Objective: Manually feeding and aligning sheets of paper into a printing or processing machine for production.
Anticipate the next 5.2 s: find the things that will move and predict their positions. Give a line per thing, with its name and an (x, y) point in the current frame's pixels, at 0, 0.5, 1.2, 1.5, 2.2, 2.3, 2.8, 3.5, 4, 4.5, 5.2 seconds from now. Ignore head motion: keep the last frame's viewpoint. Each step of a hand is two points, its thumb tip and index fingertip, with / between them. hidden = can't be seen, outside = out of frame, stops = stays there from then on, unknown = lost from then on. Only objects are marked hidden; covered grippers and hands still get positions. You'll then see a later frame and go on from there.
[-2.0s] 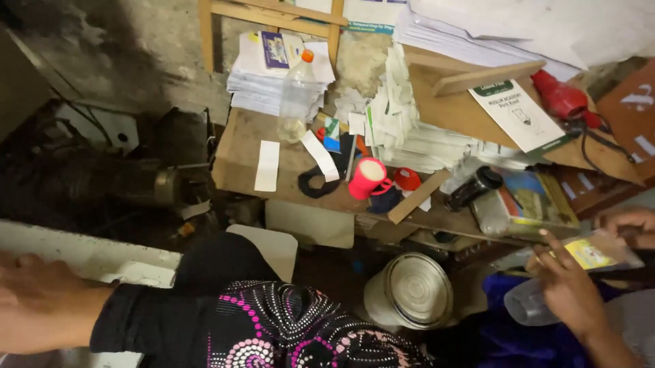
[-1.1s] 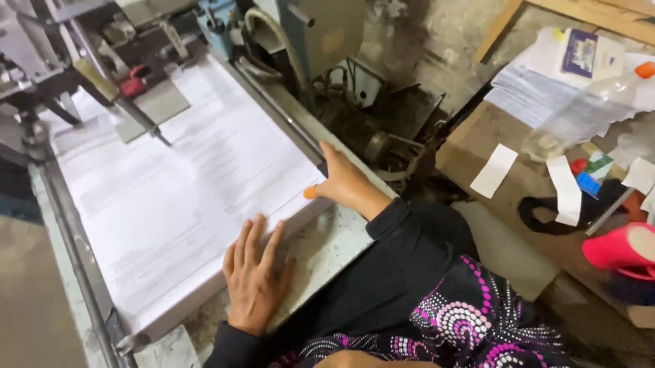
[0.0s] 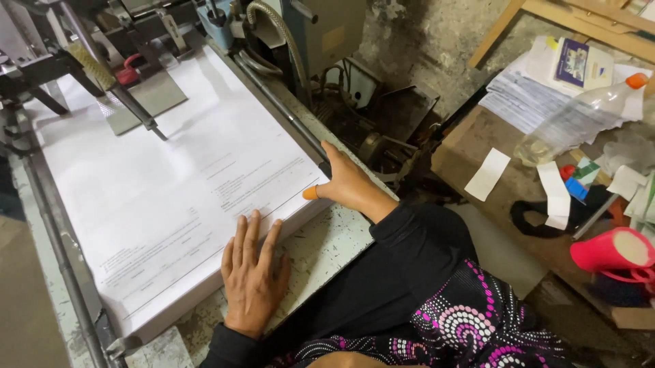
printed white paper sheets: (172, 184) (157, 187) (274, 174) (185, 186) (175, 186) stops

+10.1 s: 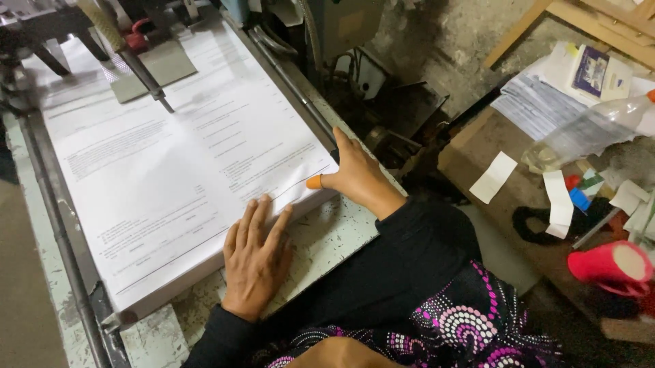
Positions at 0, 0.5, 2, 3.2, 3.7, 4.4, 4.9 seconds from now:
printed white paper sheets: (182, 164) (182, 163) (294, 150) (178, 164) (181, 162) stops
right hand: (307, 184)/(337, 126) (310, 183)/(337, 126) (312, 182)/(340, 133) (305, 184)/(336, 126) (303, 182)/(335, 127) (305, 183)/(325, 115) (301, 188)/(319, 111)

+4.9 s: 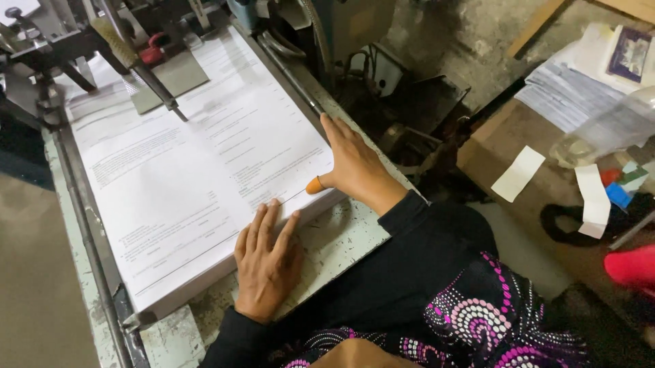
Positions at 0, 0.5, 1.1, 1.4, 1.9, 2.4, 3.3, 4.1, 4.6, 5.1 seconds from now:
left hand: (293, 244)/(296, 213) (292, 244)/(291, 216) (283, 243)/(280, 215) stops
right hand: (309, 193)/(326, 115) (308, 197)/(324, 118) (319, 191)/(345, 125) (322, 186)/(344, 125) (313, 185)/(345, 126) (322, 183)/(344, 125) (319, 185)/(344, 125) (314, 184)/(345, 125) (321, 185)/(343, 125) (314, 183)/(343, 126)

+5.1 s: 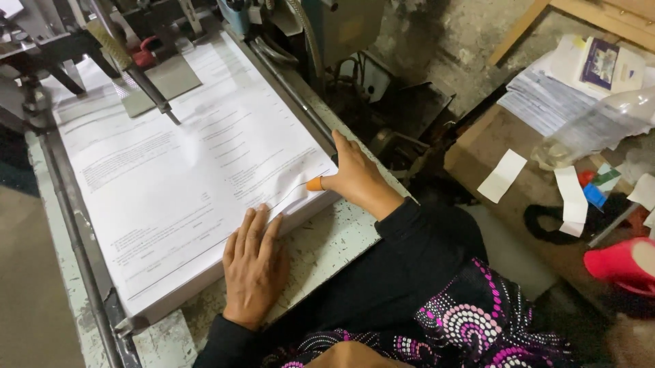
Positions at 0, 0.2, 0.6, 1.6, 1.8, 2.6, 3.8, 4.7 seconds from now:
printed white paper sheets: (188, 176) (188, 176) (186, 177) (188, 176) (187, 176) (188, 175) (288, 174) (186, 173)
left hand: (281, 246)/(280, 215) (281, 247)/(279, 214) (281, 247)/(284, 216) (283, 248)/(280, 215) (283, 248)/(280, 215) (282, 247)/(282, 215) (273, 254)/(266, 218) (284, 243)/(280, 213)

